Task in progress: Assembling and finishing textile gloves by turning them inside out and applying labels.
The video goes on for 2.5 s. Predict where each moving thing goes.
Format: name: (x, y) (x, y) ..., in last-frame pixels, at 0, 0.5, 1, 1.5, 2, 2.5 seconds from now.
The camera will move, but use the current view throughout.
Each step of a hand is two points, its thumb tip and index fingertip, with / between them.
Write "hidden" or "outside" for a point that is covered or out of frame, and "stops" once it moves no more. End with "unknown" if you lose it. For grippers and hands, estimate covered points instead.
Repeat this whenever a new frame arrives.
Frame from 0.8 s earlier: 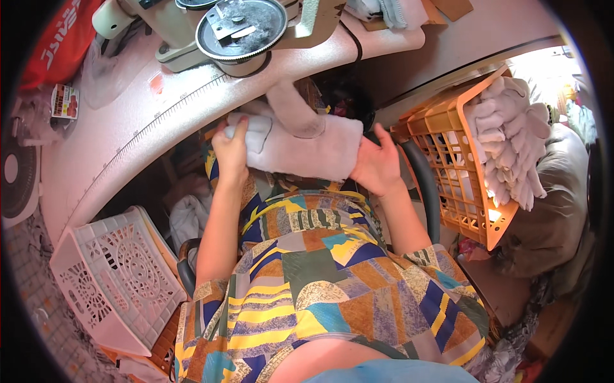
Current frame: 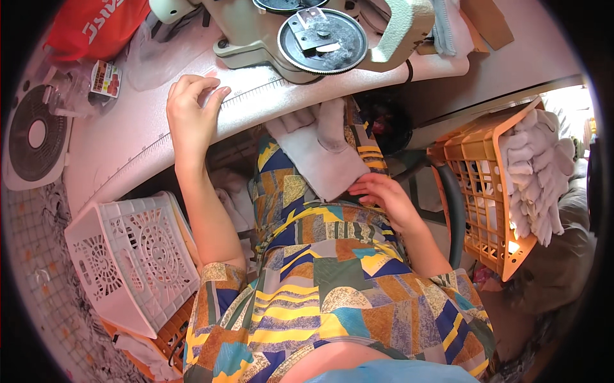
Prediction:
white fleece glove: (319, 150) (319, 150) (319, 150) (318, 142) (342, 141) (335, 141)
small white label: hidden hidden (260, 121) (384, 160) (338, 189) (345, 146)
left hand: (223, 92)/(214, 83) (212, 99)/(209, 91) (241, 124)/(243, 134) (347, 183)/(350, 163) (322, 146)/(335, 126) (316, 127)/(318, 127)
right hand: (368, 183)/(355, 182) (381, 172)/(369, 168) (368, 175)/(372, 162) (391, 169)/(393, 162) (350, 167)/(351, 163) (351, 136)/(352, 127)

